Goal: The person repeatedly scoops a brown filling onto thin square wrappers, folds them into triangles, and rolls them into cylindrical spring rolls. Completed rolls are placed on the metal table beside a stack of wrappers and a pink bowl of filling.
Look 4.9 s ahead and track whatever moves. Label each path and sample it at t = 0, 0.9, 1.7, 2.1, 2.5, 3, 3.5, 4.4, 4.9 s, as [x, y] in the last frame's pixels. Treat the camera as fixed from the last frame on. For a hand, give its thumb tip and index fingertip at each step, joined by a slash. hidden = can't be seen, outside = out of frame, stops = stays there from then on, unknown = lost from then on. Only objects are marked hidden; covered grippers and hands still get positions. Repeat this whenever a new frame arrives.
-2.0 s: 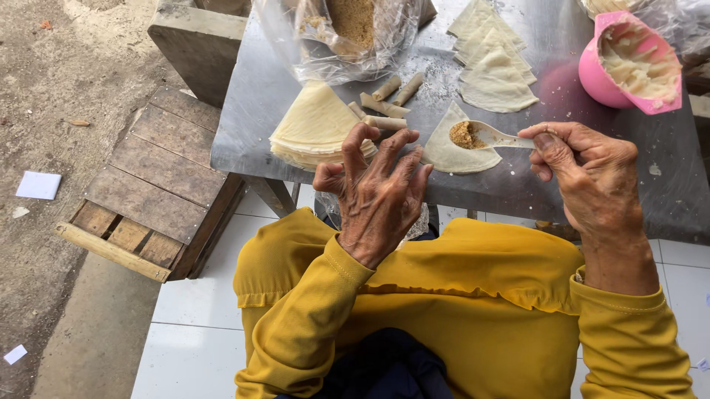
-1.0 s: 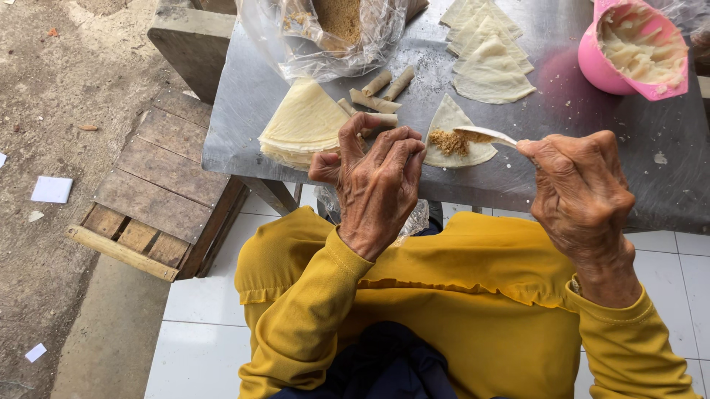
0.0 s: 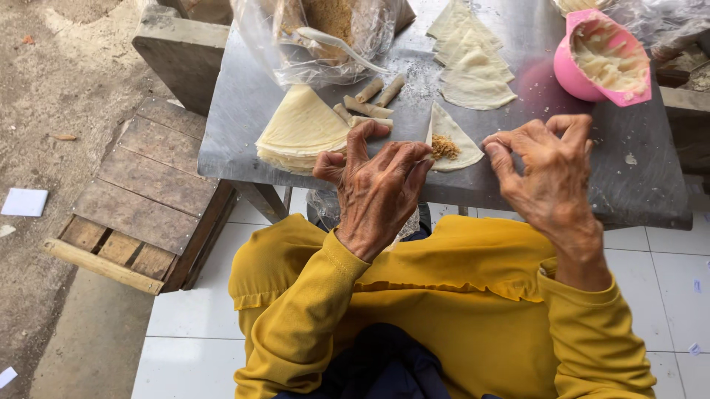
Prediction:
thin triangular spring roll wrapper: [449, 143] [433, 143] stops
left hand: [430, 167]/[426, 154] [420, 178]/[431, 159] [420, 173]/[422, 165] [418, 168]/[425, 161] [421, 159]/[424, 149] [422, 150]/[423, 144] [414, 147]/[423, 137] [417, 166]/[427, 156] [429, 167]/[429, 155]
right hand: [483, 147]/[489, 144] [450, 168]/[449, 149] [447, 165]/[453, 158] [439, 168]/[445, 157] [435, 171]/[443, 154] [439, 152]/[441, 142] [434, 151]/[438, 140] [435, 167]/[440, 154] [439, 158]/[440, 148]

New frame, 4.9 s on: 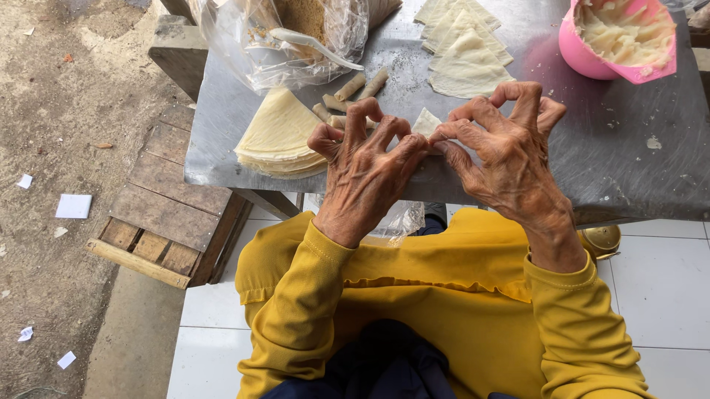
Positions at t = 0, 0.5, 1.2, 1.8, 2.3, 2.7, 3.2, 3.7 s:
thin triangular spring roll wrapper: [427, 130] [427, 126] [426, 122] [430, 121] [428, 113] [426, 101] [435, 77] [379, 64]
left hand: [423, 158]/[422, 145] [425, 153]/[423, 139] [415, 144]/[424, 118] [409, 144]/[422, 120] [404, 143]/[418, 111] [371, 109]/[363, 66] [341, 103]/[290, 73] [332, 101]/[286, 73]
right hand: [436, 148]/[436, 137] [433, 150]/[440, 135] [436, 133]/[439, 124] [440, 125]/[441, 116] [448, 128]/[439, 114] [432, 124]/[439, 97] [441, 101]/[446, 68] [382, 84]/[388, 68]

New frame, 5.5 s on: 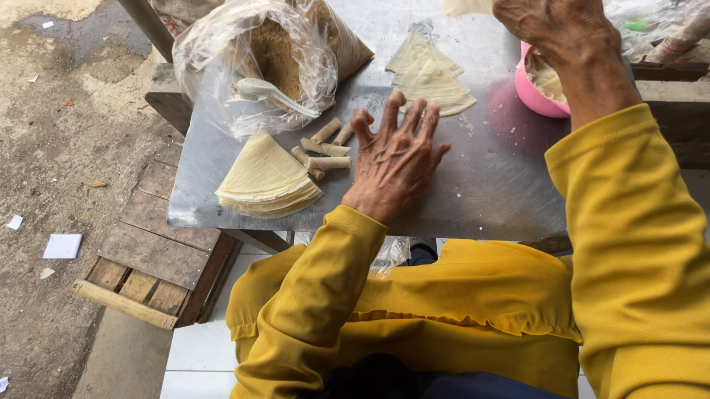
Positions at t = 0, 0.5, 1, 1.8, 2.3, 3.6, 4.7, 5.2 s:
white plastic spoon: [274, 94] [274, 94] [274, 94] [274, 94] [274, 94] [315, 55] [320, 55] [320, 48]
thin triangular spring roll wrapper: hidden [420, 56] [421, 175] [420, 185] stops
left hand: [445, 151]/[432, 105] [408, 106]/[399, 67] [409, 221]/[408, 201] [426, 225]/[419, 202] [420, 230]/[414, 211] [421, 229]/[432, 206] [413, 231]/[425, 207] [415, 224]/[423, 206]

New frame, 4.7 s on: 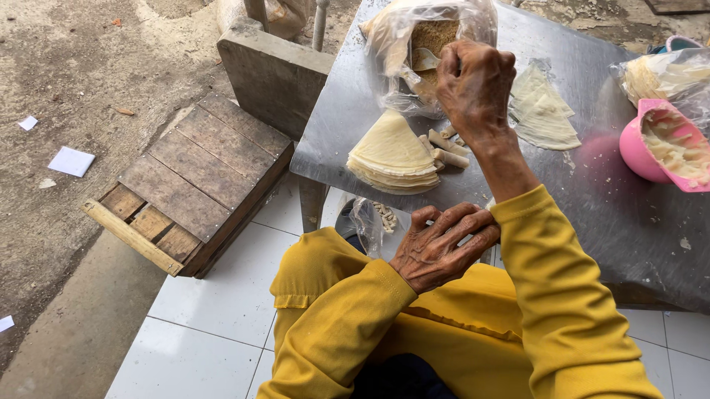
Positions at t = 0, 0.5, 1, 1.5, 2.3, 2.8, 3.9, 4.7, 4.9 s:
white plastic spoon: [433, 61] [458, 56] [548, 198] [543, 210] [547, 209] [435, 58] [420, 90] stops
left hand: [473, 245]/[500, 226] [479, 240]/[499, 225] [477, 250]/[487, 231] [468, 243]/[463, 211] [470, 244]/[467, 208] [473, 234]/[467, 201] [461, 216]/[460, 212] [481, 227]/[489, 213] [480, 227]/[485, 214]
right hand: [453, 49]/[450, 73] [500, 53]/[491, 59] [592, 200]/[577, 201] [576, 220]/[577, 217] [572, 225]/[580, 220] [470, 65]/[459, 37] [516, 219]/[527, 218] [499, 236]/[512, 222] [497, 238]/[512, 218]

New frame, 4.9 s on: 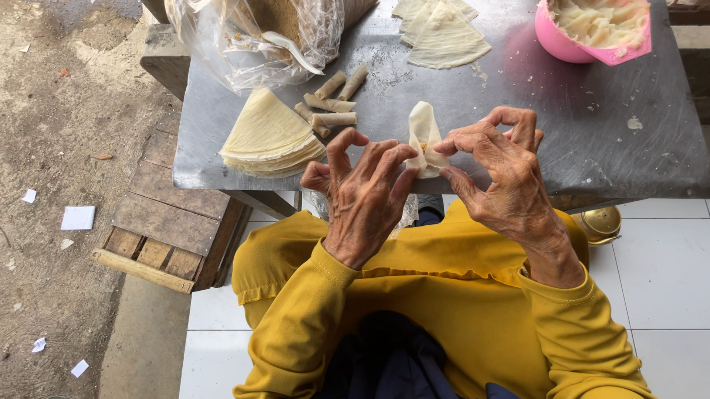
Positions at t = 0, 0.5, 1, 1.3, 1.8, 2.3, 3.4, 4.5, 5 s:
left hand: [414, 172]/[411, 157] [407, 180]/[412, 172] [415, 178]/[416, 165] [411, 153]/[399, 147] [424, 124]/[418, 117] [421, 184]/[419, 155] [404, 162]/[419, 149] [418, 157]/[418, 147] [414, 158]/[418, 143]
right hand: [439, 176]/[443, 151] [433, 185]/[436, 164] [425, 169]/[430, 155] [427, 166]/[427, 153] [431, 167]/[429, 158] [431, 164]/[434, 156] [428, 160]/[432, 145] [440, 151]/[436, 140] [429, 154]/[431, 141]

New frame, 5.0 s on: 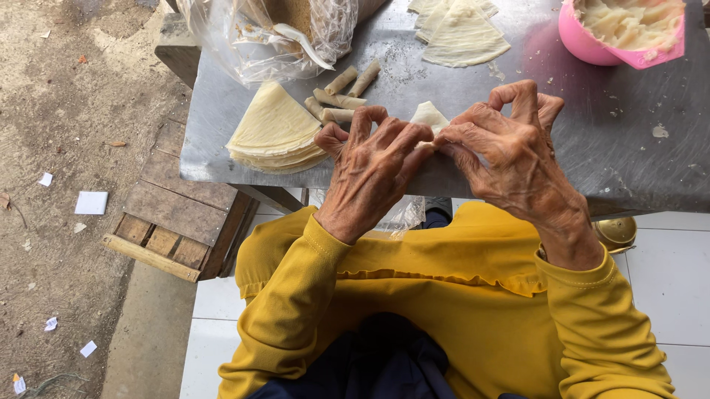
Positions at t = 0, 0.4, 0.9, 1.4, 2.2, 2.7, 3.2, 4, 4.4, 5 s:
thin triangular spring roll wrapper: [429, 126] [429, 124] [430, 123] [430, 127] [430, 124] [428, 120] [417, 108] [409, 74] [348, 97] [348, 97]
left hand: [422, 155]/[427, 139] [418, 154]/[429, 133] [430, 156]/[429, 136] [425, 156]/[427, 141] [423, 151]/[428, 132] [417, 148]/[426, 127] [369, 125]/[357, 85] [307, 100]/[243, 75] [331, 109]/[281, 76] [393, 135]/[386, 100]
right hand: [438, 152]/[441, 138] [442, 149]/[441, 136] [441, 150]/[449, 136] [443, 149]/[455, 137] [438, 136]/[446, 126] [444, 130]/[447, 122] [421, 135]/[432, 98] [432, 77]/[435, 67] [405, 68]/[402, 49] [496, 55]/[505, 55]

